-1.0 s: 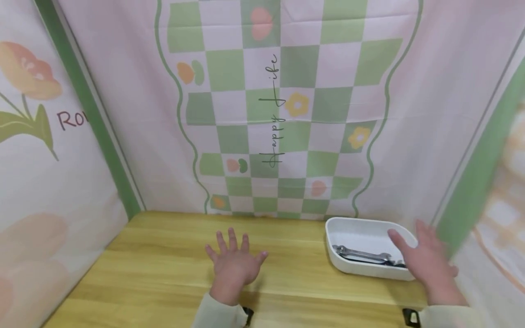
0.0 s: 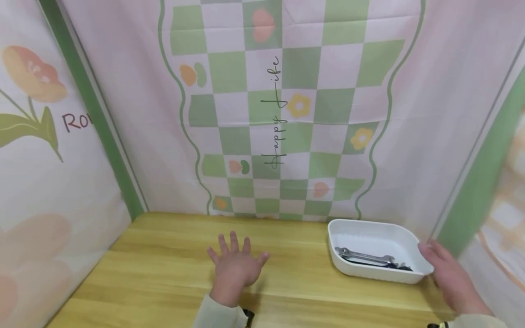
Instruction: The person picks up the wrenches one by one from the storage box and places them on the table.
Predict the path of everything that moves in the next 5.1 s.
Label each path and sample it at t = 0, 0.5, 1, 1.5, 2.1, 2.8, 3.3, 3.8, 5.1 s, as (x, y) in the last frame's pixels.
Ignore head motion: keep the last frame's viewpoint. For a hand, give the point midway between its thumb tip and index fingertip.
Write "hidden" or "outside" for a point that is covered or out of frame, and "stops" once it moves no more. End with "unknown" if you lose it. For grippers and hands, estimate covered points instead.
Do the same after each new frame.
white plastic storage box: (380, 251) (379, 251) (379, 251) (379, 251) (379, 251) (372, 252) (362, 255) (351, 257) (336, 257)

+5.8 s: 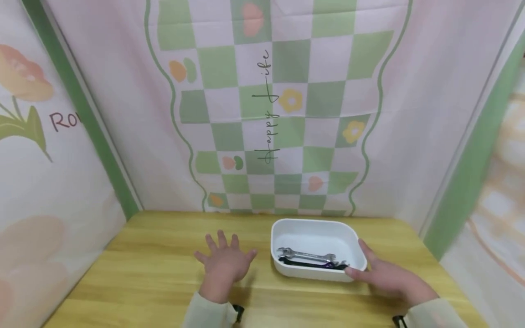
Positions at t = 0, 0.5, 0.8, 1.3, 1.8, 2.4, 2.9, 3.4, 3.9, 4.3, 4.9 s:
white plastic storage box: (317, 250) (307, 251) (302, 251) (294, 252) (288, 253) (284, 252) stops
right hand: (367, 254) (356, 254) (351, 254) (343, 255) (336, 255) (331, 255) stops

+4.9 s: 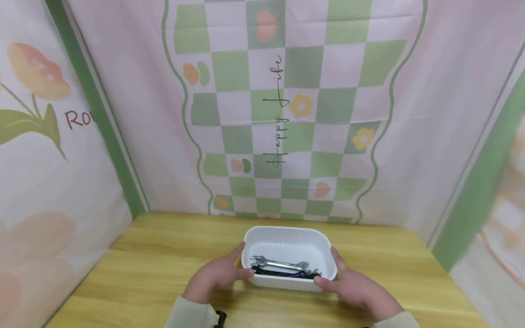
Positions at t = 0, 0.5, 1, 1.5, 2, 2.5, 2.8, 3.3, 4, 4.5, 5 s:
right hand: (336, 262) (337, 262) (338, 262) (337, 262) (344, 250) (358, 214) (358, 206) (343, 205) (308, 214) (290, 249) (284, 260)

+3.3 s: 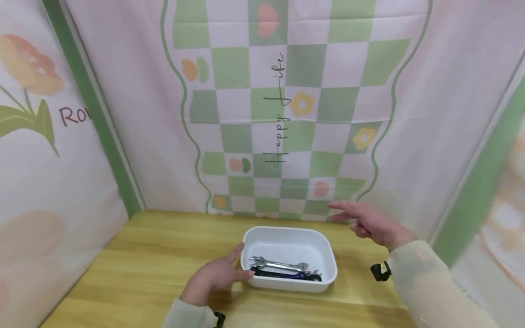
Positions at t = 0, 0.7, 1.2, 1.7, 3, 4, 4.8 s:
dark purple wrench: (294, 276) (294, 276) (294, 276) hidden (271, 264) (268, 262) (268, 261)
right hand: (344, 205) (309, 214) (290, 250) (284, 261) (283, 261) (286, 258) (281, 231)

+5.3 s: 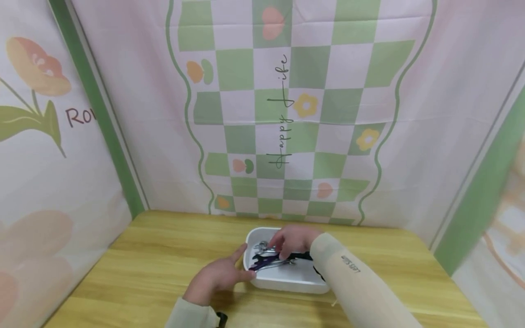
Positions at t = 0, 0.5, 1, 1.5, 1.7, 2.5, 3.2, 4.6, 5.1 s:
dark purple wrench: (271, 261) (271, 261) (271, 264) (270, 261) (272, 260) (281, 235) (288, 216) (342, 219) (367, 245)
right hand: (286, 255) (282, 259) (282, 261) (284, 257) (287, 256) (293, 240) (299, 220) (351, 211) (375, 236)

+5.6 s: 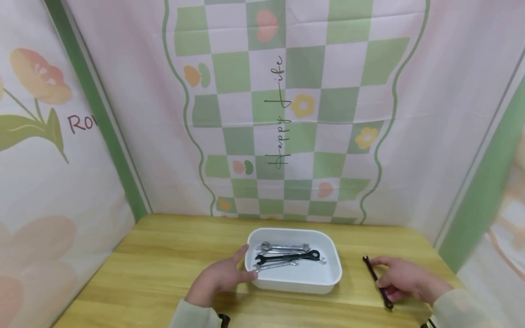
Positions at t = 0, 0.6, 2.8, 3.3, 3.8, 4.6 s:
dark purple wrench: (378, 282) (377, 285) hidden hidden (454, 299) (454, 299)

